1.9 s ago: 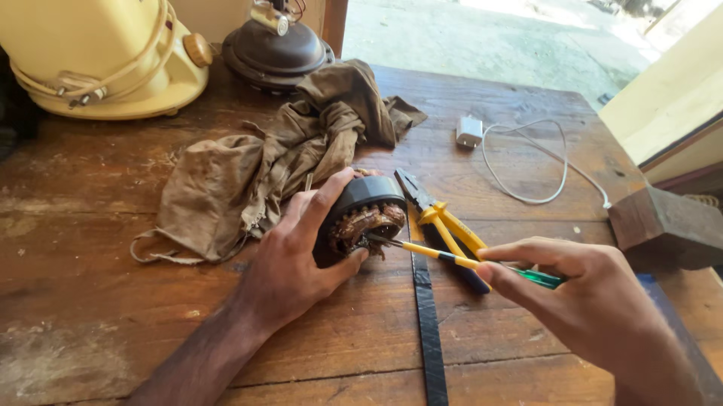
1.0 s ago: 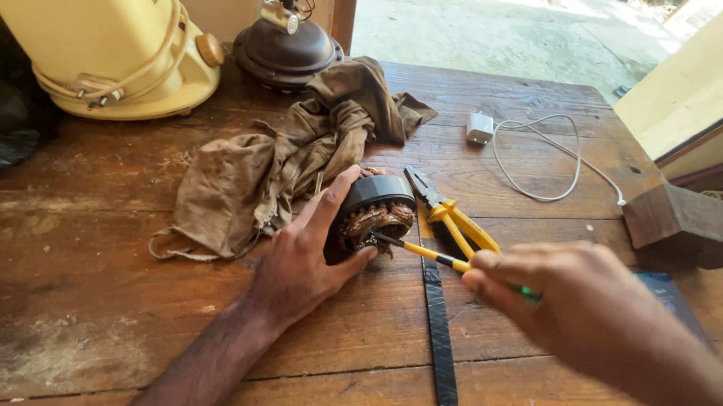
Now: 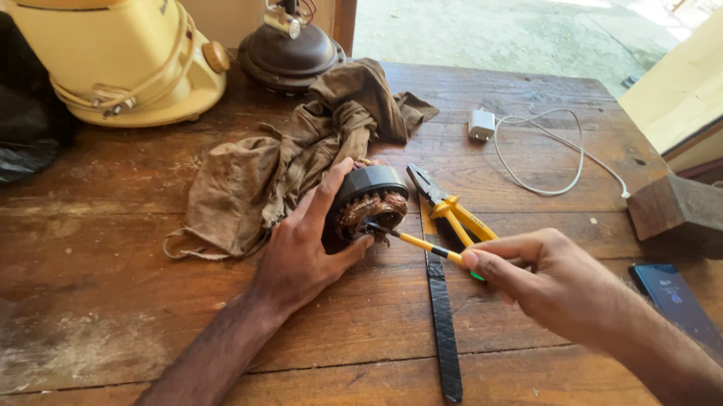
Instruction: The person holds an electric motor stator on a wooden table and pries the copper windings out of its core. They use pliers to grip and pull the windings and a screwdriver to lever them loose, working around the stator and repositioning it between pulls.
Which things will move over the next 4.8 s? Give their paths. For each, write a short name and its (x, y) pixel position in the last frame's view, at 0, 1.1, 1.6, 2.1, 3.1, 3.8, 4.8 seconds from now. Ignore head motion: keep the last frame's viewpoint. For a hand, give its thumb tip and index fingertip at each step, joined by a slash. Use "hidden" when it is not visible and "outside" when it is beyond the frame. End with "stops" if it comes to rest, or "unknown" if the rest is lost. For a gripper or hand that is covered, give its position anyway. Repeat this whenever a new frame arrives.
screwdriver with green handle and yellow shaft: (450, 256) (450, 241) (458, 255) (445, 282) (424, 258) (457, 236) (514, 203)
left hand: (375, 240)/(344, 160) (372, 236)/(345, 153) (374, 239)/(347, 153) (375, 241)/(348, 155) (370, 237)/(342, 152) (375, 234)/(349, 153) (393, 249)/(357, 214)
right hand: (477, 265)/(479, 280) (474, 252)/(471, 257) (465, 253)/(458, 254) (452, 288)/(451, 272) (437, 254)/(417, 271) (441, 263)/(442, 237) (499, 214)/(511, 202)

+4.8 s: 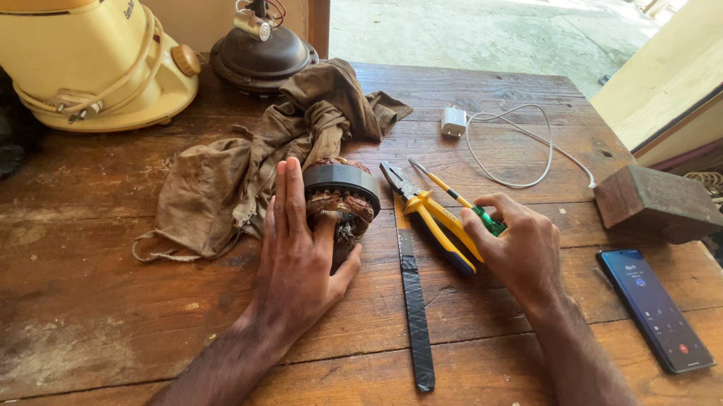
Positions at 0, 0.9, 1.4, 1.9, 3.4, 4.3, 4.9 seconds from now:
motor stator with copper windings: (340, 198) (352, 201) (355, 201) (354, 202) (341, 202) (333, 197) (328, 191)
yellow-handled pliers: (426, 212) (426, 212) (425, 211) (455, 188) (399, 238) (391, 238) (374, 237)
left hand: (361, 250)/(325, 217) (358, 250)/(341, 225) (362, 254)/(343, 217) (369, 248)/(345, 208) (367, 247)/(307, 180) (348, 236)/(291, 159) (345, 231)/(289, 151)
right hand: (465, 213)/(477, 201) (425, 246)/(454, 238) (429, 247)/(458, 241) (473, 222)/(485, 224) (437, 268)/(426, 240) (409, 276)/(403, 275) (392, 266)/(387, 267)

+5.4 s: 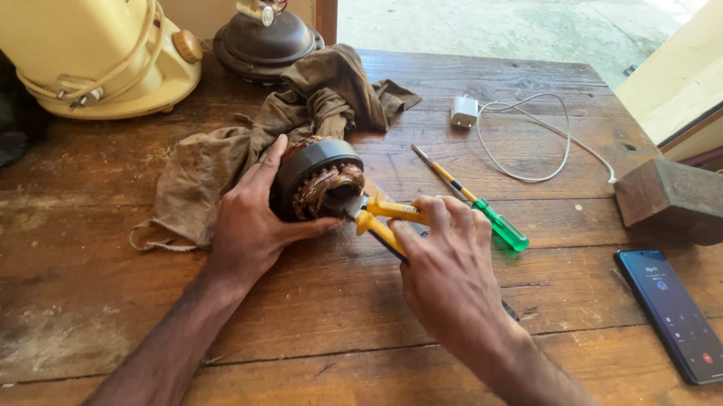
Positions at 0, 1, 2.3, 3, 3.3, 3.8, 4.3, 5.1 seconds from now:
yellow-handled pliers: (382, 218) (375, 223) (386, 236) (439, 198) (439, 200) (439, 203) (427, 207) (427, 207)
hacksaw blade with black taped handle: (508, 310) (401, 239) stops
left hand: (339, 227)/(278, 133) (345, 223)/(291, 145) (341, 229)/(303, 171) (311, 225)/(292, 173) (310, 226)/(297, 165) (309, 226)/(300, 165) (313, 220)/(304, 162) unknown
right hand: (413, 255)/(396, 220) (392, 262)/(382, 264) (419, 276)/(405, 248) (446, 234)/(449, 213) (447, 234)/(450, 210) (441, 235)/(448, 212) (432, 249)/(435, 222) unknown

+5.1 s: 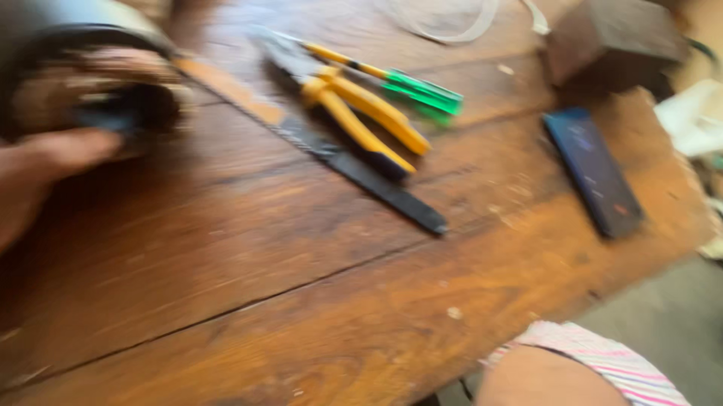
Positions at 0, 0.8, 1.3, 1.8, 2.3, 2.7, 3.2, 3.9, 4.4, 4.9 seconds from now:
motor stator with copper windings: hidden (60, 63) (32, 61) (74, 59) (69, 56) (68, 53) (73, 47) (104, 61) (105, 63) (98, 57)
screwdriver with green handle and yellow shaft: (367, 70) (367, 70) (360, 66) (315, 72) (256, 84) (225, 112) (255, 106) (256, 123) (259, 131) (261, 123)

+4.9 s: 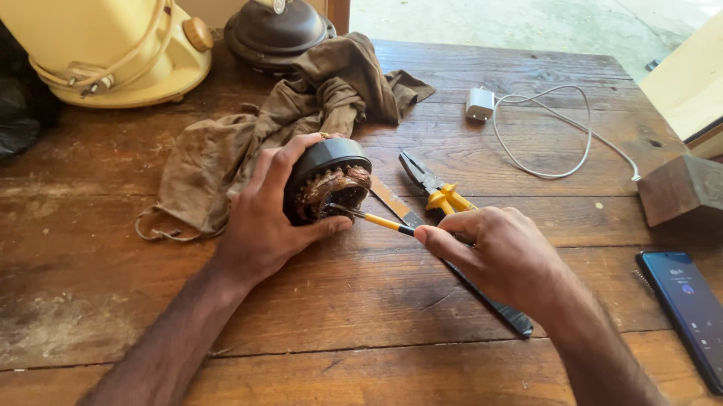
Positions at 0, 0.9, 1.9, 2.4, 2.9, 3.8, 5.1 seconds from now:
screwdriver with green handle and yellow shaft: (416, 233) (404, 243) (501, 188) (470, 171) stops
yellow-handled pliers: (446, 200) (446, 200) (446, 200) (448, 199) (455, 187) (408, 216) (393, 244)
hacksaw blade with black taped handle: (415, 222) (415, 222) (415, 222) (415, 222) (415, 222) (415, 222) (432, 266)
right hand: (421, 233)/(447, 252) (405, 240)/(428, 254) (509, 185)/(515, 202) (448, 232)/(473, 227) (453, 217)/(473, 205) (423, 253)/(426, 219) (400, 240)/(395, 265)

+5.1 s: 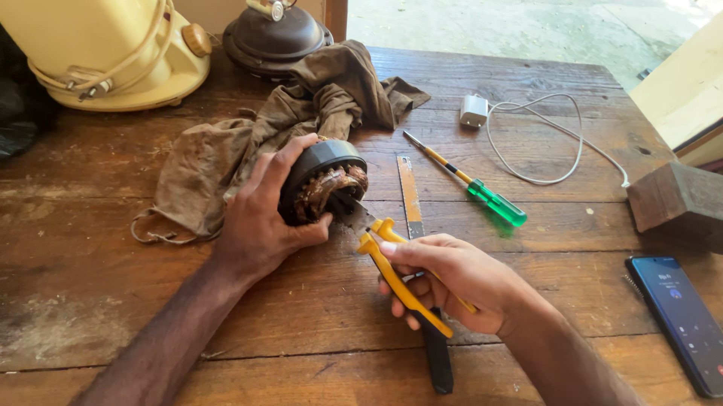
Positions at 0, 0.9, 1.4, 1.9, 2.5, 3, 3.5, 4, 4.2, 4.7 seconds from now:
motor stator with copper windings: (323, 182) (321, 182) (322, 182) (321, 181) (306, 182) (301, 190) (302, 187) (310, 182) (311, 178) (311, 175)
yellow-handled pliers: (385, 249) (392, 228) (386, 233) (368, 235) (473, 238) (458, 252) (458, 252) (458, 252) (458, 252) (454, 238)
hacksaw blade with black taped handle: (421, 272) (435, 211) stops
left hand: (338, 222)/(311, 136) (337, 228)/(306, 137) (338, 222)/(306, 136) (332, 225)/(303, 135) (321, 215)/(286, 135) (317, 227)/(299, 143) (315, 224)/(298, 140) (314, 226)/(294, 128) (314, 220)/(298, 121) (312, 212)/(298, 119)
right hand: (391, 246)/(387, 270) (399, 263)/(401, 234) (375, 251)/(384, 263) (377, 229)/(362, 252) (479, 267)/(482, 251) outside outside outside (545, 236)/(556, 223) (456, 276)/(478, 250)

